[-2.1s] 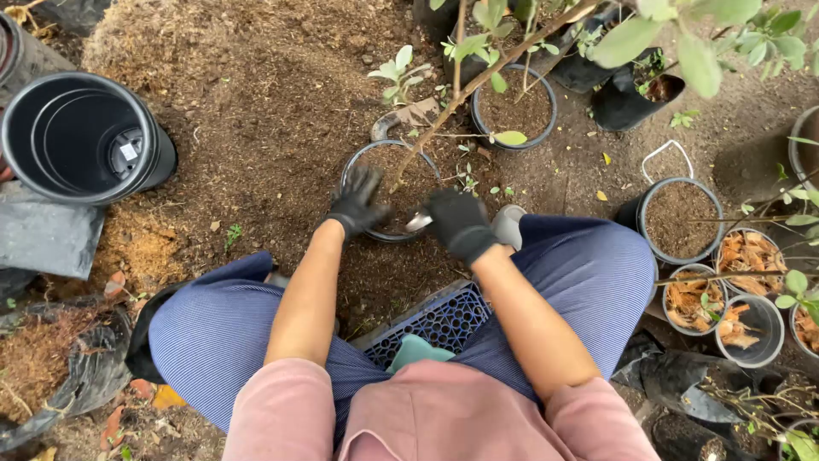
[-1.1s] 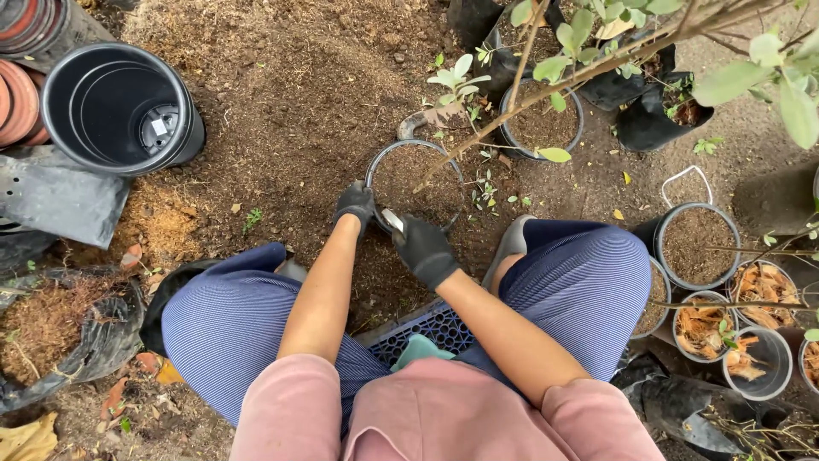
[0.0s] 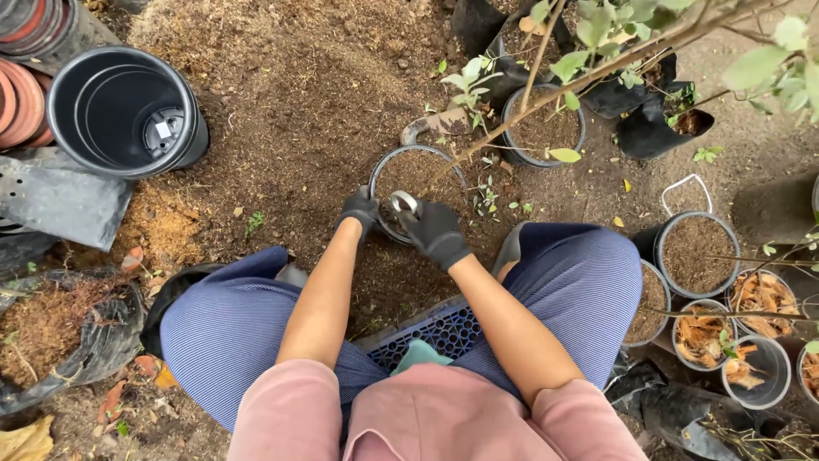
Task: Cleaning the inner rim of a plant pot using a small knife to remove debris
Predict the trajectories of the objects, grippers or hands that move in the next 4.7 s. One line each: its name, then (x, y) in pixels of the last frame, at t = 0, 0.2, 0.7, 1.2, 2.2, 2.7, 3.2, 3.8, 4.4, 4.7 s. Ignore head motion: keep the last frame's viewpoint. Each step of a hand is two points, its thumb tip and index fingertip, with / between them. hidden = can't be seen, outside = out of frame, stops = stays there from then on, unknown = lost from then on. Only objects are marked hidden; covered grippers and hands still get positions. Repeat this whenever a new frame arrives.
white-handled scissors: (403, 204) (406, 197) (390, 199) (376, 209) (428, 227) (433, 243) (504, 200) (488, 195) (468, 193) (486, 184)
left hand: (379, 198)/(374, 192) (375, 192)/(374, 191) (371, 192)/(370, 190) (379, 192)/(377, 189) (381, 188)/(368, 185) (387, 210)/(361, 185) (400, 235)/(398, 243) (412, 206)/(391, 176) (421, 240)/(398, 182) (424, 237)/(397, 181)
right hand: (404, 214)/(409, 216) (409, 203)/(408, 202) (388, 207)/(395, 210) (365, 214)/(374, 216) (431, 243)/(439, 236) (442, 259)/(448, 253) (504, 214)/(509, 216) (497, 194)/(496, 200) (464, 191)/(468, 199) (480, 192)/(490, 194)

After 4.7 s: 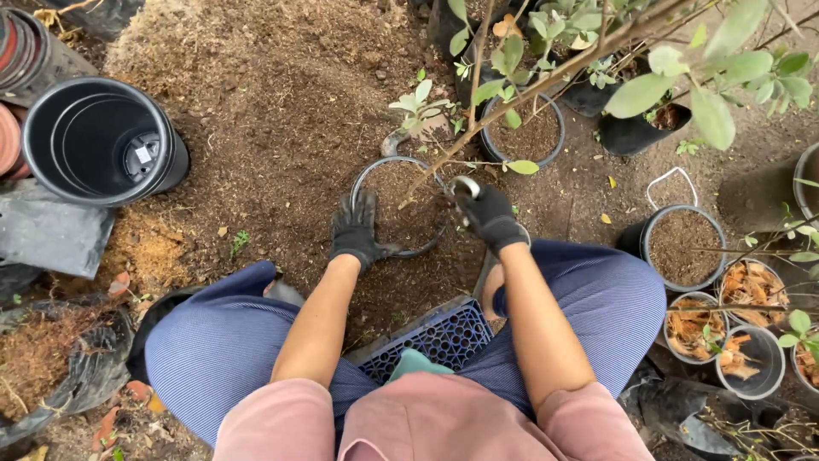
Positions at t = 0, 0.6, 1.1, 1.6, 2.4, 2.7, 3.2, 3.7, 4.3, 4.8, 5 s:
white-handled scissors: (461, 191) (395, 155) (369, 165) (359, 198) (371, 158) (385, 134) (374, 141) (357, 187) (385, 145) (418, 137) (390, 143)
left hand: (403, 247)/(373, 193) (355, 206)/(344, 186) (353, 205)/(343, 182) (368, 212)/(343, 183) (371, 213)/(352, 182) (372, 213)/(357, 190) (369, 210)/(354, 185) (370, 212)/(354, 189) (374, 209)/(356, 177) (384, 193)/(364, 172) (382, 194)/(365, 170)
right hand: (454, 199)/(466, 200) (414, 155)/(410, 147) (372, 164)/(372, 162) (367, 180)/(357, 178) (371, 162)/(374, 154) (396, 131)/(382, 136) (376, 143)/(379, 146) (364, 190)/(376, 182) (390, 167)/(399, 161) (418, 149)/(422, 138) (412, 156)/(416, 149)

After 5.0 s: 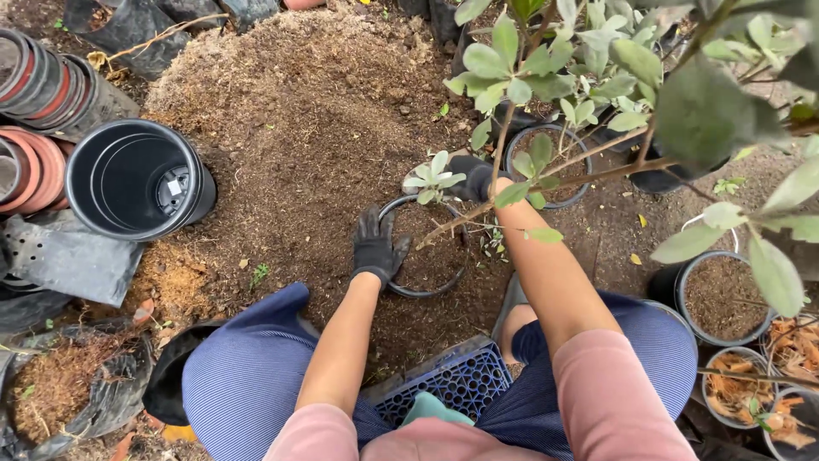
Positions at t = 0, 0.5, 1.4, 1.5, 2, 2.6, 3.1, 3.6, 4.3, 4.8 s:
white-handled scissors: (417, 183) (408, 203) (472, 195) (479, 202) (487, 212) (461, 206) (434, 214) (469, 203) (480, 225) (469, 229)
right hand: (439, 197)/(443, 190) (430, 204)/(439, 192) (475, 212)/(489, 201) (475, 214)/(485, 216) (491, 222)/(488, 209) (471, 217)/(479, 220) (460, 217)/(468, 211) (464, 220)/(474, 207) (467, 223)/(474, 223) (463, 227)/(466, 236)

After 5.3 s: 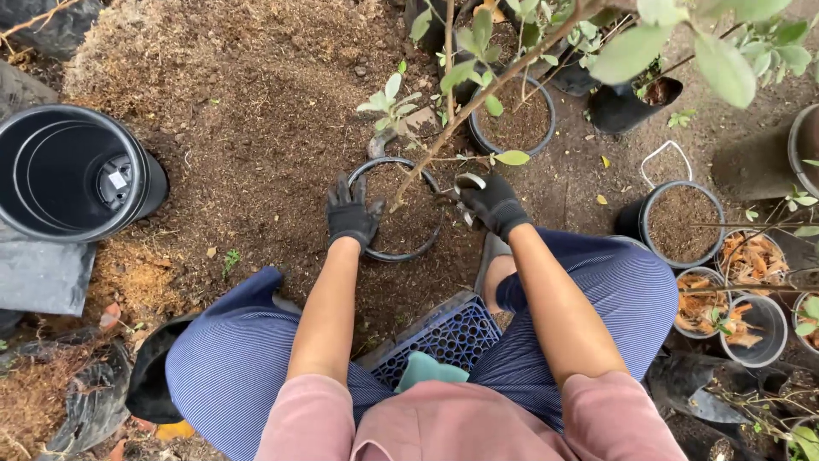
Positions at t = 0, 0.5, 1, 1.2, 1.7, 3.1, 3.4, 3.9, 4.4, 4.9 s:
white-handled scissors: (465, 193) (442, 197) (457, 196) (471, 219) (460, 222) (455, 180) (438, 183) (446, 199) (442, 200) (442, 205)
left hand: (379, 200)/(362, 177) (379, 205)/(361, 180) (376, 202)/(358, 179) (375, 213)/(356, 187) (393, 253)/(363, 203) (443, 249)/(434, 211) (444, 246)/(438, 217) (449, 207)/(457, 204) (440, 215)/(443, 217) (439, 206)/(442, 210)
right hand: (459, 192)/(461, 190) (448, 197)/(443, 196) (450, 195)/(445, 191) (463, 217)/(460, 214) (452, 221)/(451, 219) (458, 181)/(451, 179) (441, 173)/(441, 178) (445, 180)/(447, 183) (435, 189)/(443, 189) (441, 198)/(451, 193)

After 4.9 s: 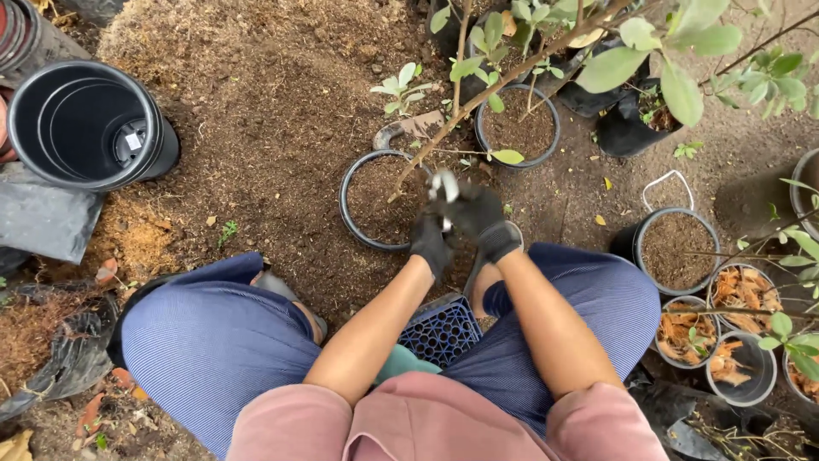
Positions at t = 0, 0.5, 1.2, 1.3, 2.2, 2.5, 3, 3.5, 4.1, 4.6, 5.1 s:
white-handled scissors: (444, 193) (442, 192) (482, 176) (487, 173) (477, 155) (465, 161) (470, 153) (464, 149) (463, 151) (471, 156) (474, 157)
left hand: (443, 200)/(446, 205) (431, 201)/(424, 205) (452, 219)/(451, 196) (446, 230)/(438, 203) (427, 244)/(437, 213) (398, 249)/(383, 201) (388, 195)/(398, 177) (408, 172)/(416, 159) (393, 183)/(390, 154) (418, 244)/(411, 211) (444, 204)/(418, 172)
right hand: (444, 186)/(455, 182) (448, 194)/(450, 184) (490, 169)/(486, 166) (502, 161)/(501, 161) (497, 147)/(493, 137) (483, 161)/(479, 152) (483, 151)/(484, 143) (485, 139)/(487, 139) (464, 148)/(469, 130) (498, 148)/(492, 139) (485, 151)/(485, 138)

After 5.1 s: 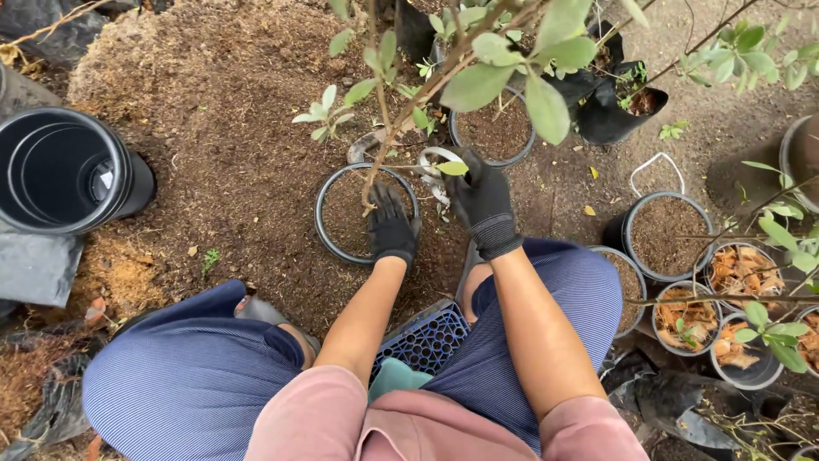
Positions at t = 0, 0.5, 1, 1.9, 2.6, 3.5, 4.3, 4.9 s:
left hand: (420, 217)/(391, 187) (426, 222)/(417, 186) (417, 246)/(408, 208) (438, 225)/(423, 188) (407, 259)/(401, 216) (335, 243)/(326, 235) (296, 255)/(265, 250) (389, 271)/(380, 240)
right hand: (446, 165)/(444, 151) (451, 175)/(453, 164) (438, 175)/(440, 156) (453, 161)/(453, 147) (445, 166)/(447, 157) (445, 175)/(441, 159) (445, 177)/(454, 177) (448, 179)/(457, 183)

